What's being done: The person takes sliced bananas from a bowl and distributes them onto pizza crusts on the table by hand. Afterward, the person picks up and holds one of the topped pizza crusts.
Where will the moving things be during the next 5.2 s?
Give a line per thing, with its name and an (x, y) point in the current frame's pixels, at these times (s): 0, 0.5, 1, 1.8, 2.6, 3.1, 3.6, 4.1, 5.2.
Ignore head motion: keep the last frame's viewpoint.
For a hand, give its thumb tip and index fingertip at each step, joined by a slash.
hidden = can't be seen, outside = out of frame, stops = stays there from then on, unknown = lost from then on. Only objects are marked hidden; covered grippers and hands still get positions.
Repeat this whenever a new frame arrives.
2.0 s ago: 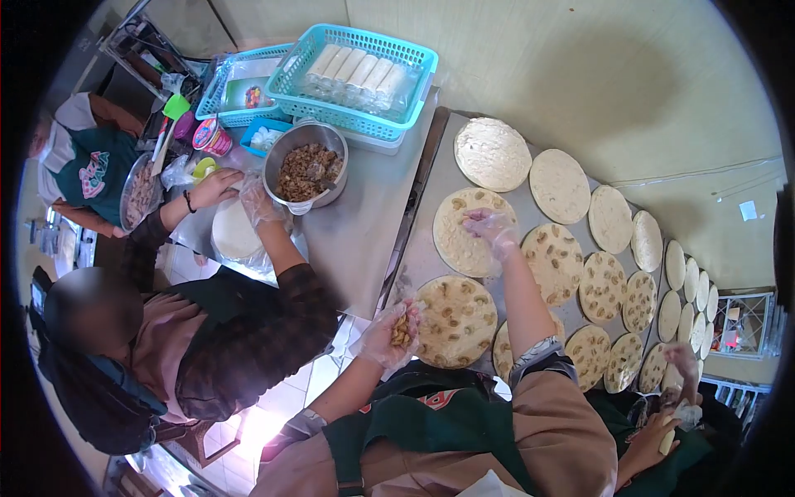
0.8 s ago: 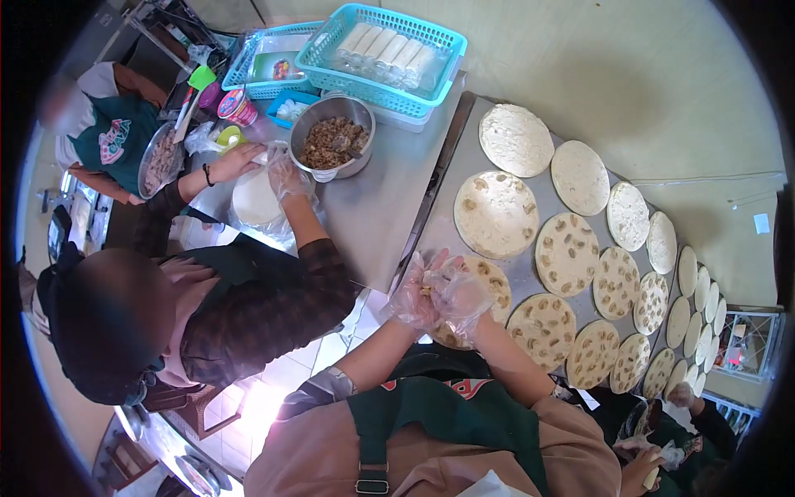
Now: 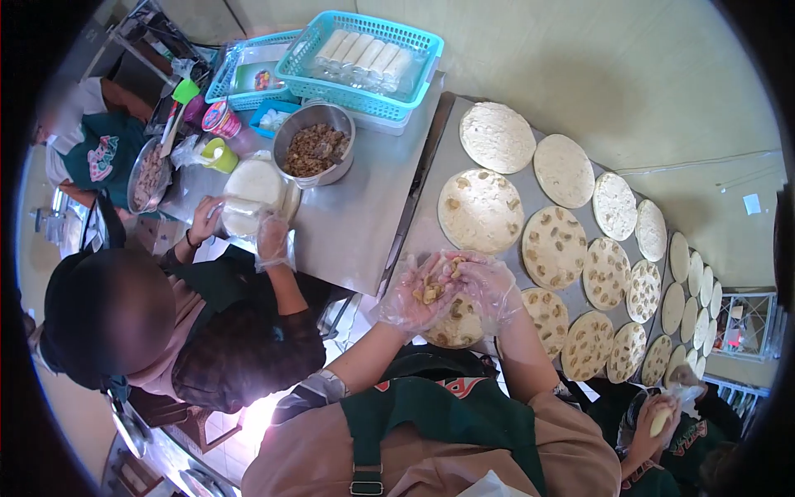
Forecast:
handful of banana slices: (432, 290) (393, 301) (387, 303) (384, 309) (388, 310) (395, 303) (406, 291) (433, 298) (472, 307)
left hand: (410, 260)/(441, 256) (376, 274)/(403, 267) (369, 277)/(394, 268) (366, 282)/(392, 273) (369, 280)/(398, 274) (376, 274)/(403, 265) (373, 259)/(414, 248) (410, 261)/(446, 254) (482, 288)/(486, 286)
right hand: (463, 268)/(450, 257) (475, 248)/(471, 246) (456, 229)/(460, 226) (459, 217)/(459, 213) (488, 233)/(489, 225) (485, 246)/(487, 241) (457, 262)/(454, 250) (447, 296)/(443, 285) (493, 280)/(491, 276)

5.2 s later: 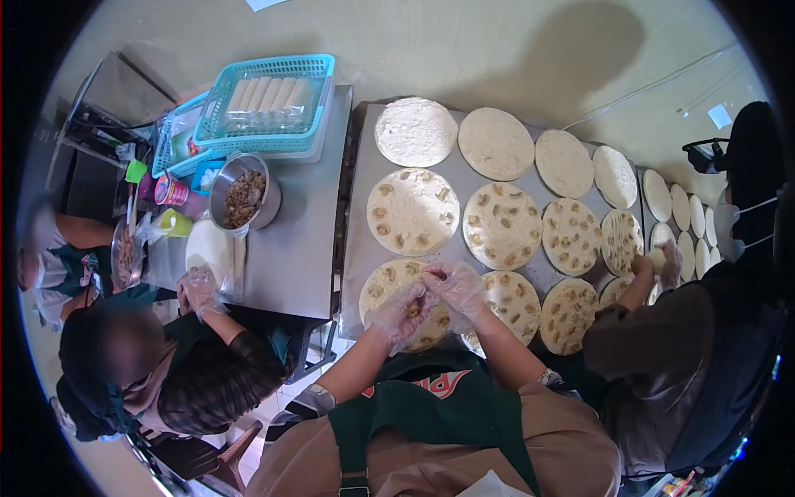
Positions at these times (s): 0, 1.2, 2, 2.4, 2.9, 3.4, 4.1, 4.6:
handful of banana slices: (414, 309) (368, 307) (395, 298) (423, 316) (429, 310) (425, 309) (421, 310) (431, 286)
left hand: (419, 289)/(423, 286) (337, 287)/(368, 274) (359, 278)/(401, 264) (407, 282)/(441, 282) (408, 285)/(436, 279) (387, 285)/(424, 270) (420, 297)/(417, 273) (431, 297)/(422, 279)
right hand: (425, 279)/(426, 274) (451, 221)/(457, 222) (407, 308)/(403, 297) (424, 312)/(423, 302) (513, 237)/(513, 232) (523, 229)/(526, 227) (513, 242)/(515, 241) (458, 290)/(455, 279)

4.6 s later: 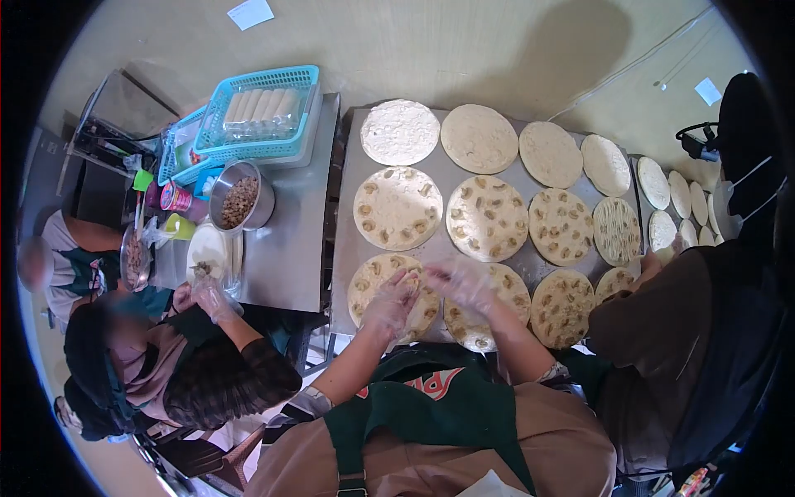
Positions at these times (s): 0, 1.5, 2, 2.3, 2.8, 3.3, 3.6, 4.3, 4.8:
handful of banana slices: (411, 277) (420, 280) (397, 286) (392, 286) (374, 291) (350, 277) (357, 268) (434, 202) hidden
left hand: (410, 287)/(404, 270) (409, 276)/(408, 272) (389, 282)/(388, 278) (384, 284)/(383, 278) (367, 286)/(369, 282) (347, 279)/(350, 275) (357, 270)/(359, 265) (425, 206)/(430, 203) (411, 240)/(417, 238)
right hand: (435, 278)/(433, 268) (431, 281)/(432, 262) (486, 230)/(486, 224) (477, 220)/(476, 210) (401, 208)/(402, 201) (436, 180)/(437, 175) (486, 160)/(486, 160) (437, 199)/(432, 191) (508, 154)/(509, 152)

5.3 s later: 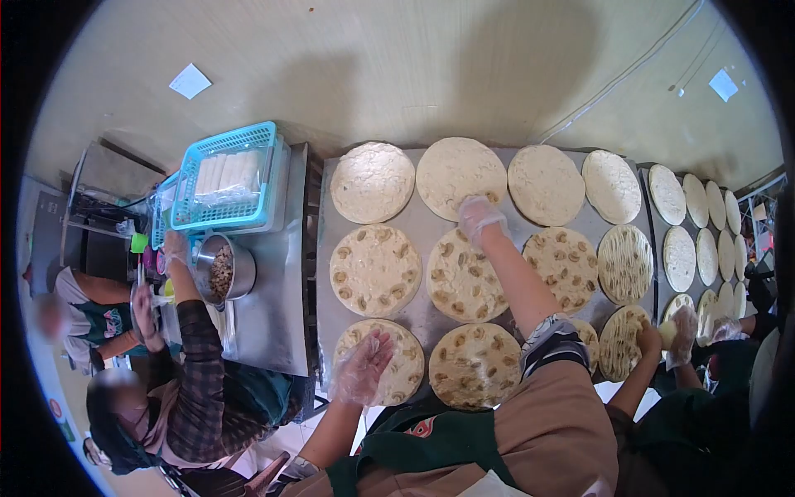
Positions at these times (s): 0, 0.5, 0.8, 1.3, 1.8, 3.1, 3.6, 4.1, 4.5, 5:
left hand: (366, 341)/(376, 332) (358, 346)/(369, 336) (358, 349)/(368, 341) (358, 356)/(368, 345) (316, 408)/(330, 399) unknown
right hand: (465, 214)/(464, 210) (497, 178)/(496, 173) (501, 177)/(502, 174) (527, 193)/(523, 189) (535, 376)/(536, 368) outside outside (700, 446)/(703, 439) (700, 413)/(700, 405) (691, 400)/(690, 393)

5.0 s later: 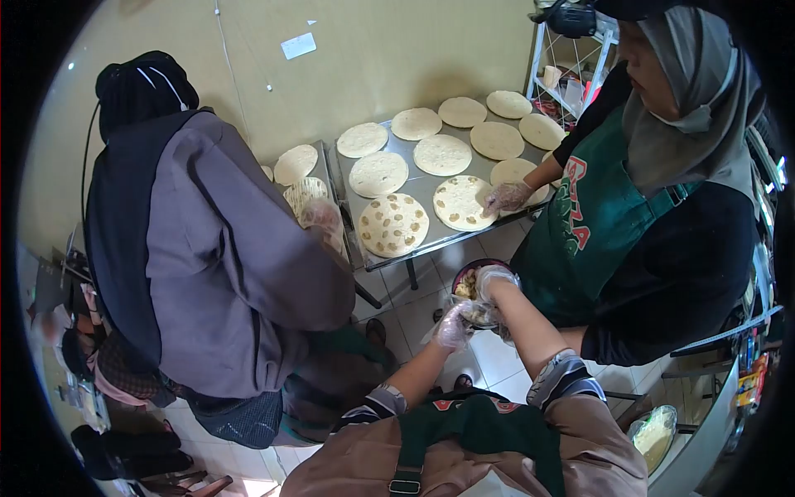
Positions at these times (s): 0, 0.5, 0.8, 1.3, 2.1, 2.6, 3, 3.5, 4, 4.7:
handful of banana slices: hidden hidden hidden (494, 271) (496, 277) (417, 386) (346, 462) outside outside (180, 462)
left hand: (463, 304)/(474, 302) (475, 312)/(468, 295) (477, 311)/(465, 291) (468, 303)/(460, 285) (474, 276)/(484, 268) (418, 320)/(430, 309) (362, 386)/(372, 370) outside/(254, 496) outside (170, 451)/(167, 446)
right hand: (482, 288)/(482, 282) (478, 292)/(479, 279) (490, 284)/(490, 282) (491, 275)/(490, 271) (497, 291)/(497, 278) (436, 347)/(431, 322) (374, 422)/(368, 409) outside outside (173, 461)/(172, 456)

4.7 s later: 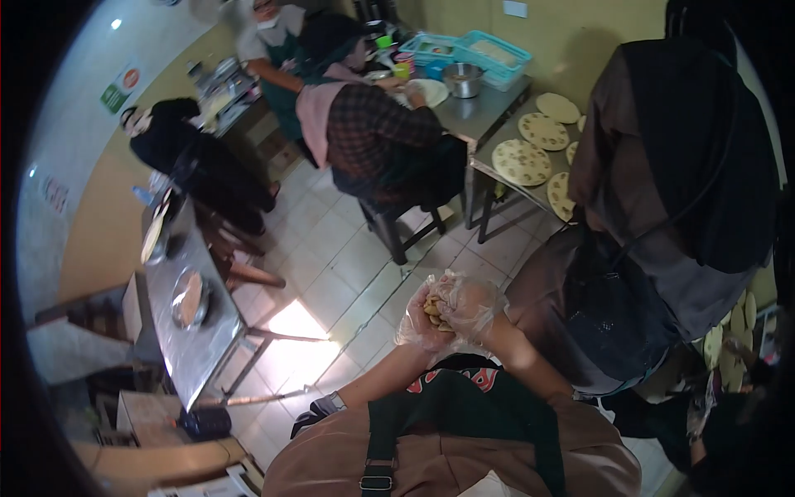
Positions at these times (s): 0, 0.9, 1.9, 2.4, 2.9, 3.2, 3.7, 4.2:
handful of banana slices: (436, 311) (421, 156) (470, 107) (474, 110) (480, 107) (483, 103) (475, 103) (481, 100)
left hand: (431, 282)/(447, 277) (422, 141)/(437, 139) (466, 100)/(475, 99) (468, 104)/(478, 101) (474, 99)/(484, 99) (477, 94)/(488, 95) (469, 95)/(480, 95) (474, 91)/(486, 92)
right hand: (443, 307)/(441, 295) (441, 122)/(441, 120) (549, 132)/(552, 131) (548, 128)/(549, 129) (556, 117)/(555, 116) (553, 123)/(555, 123) (544, 122)/(544, 121) (542, 127)/(545, 128)

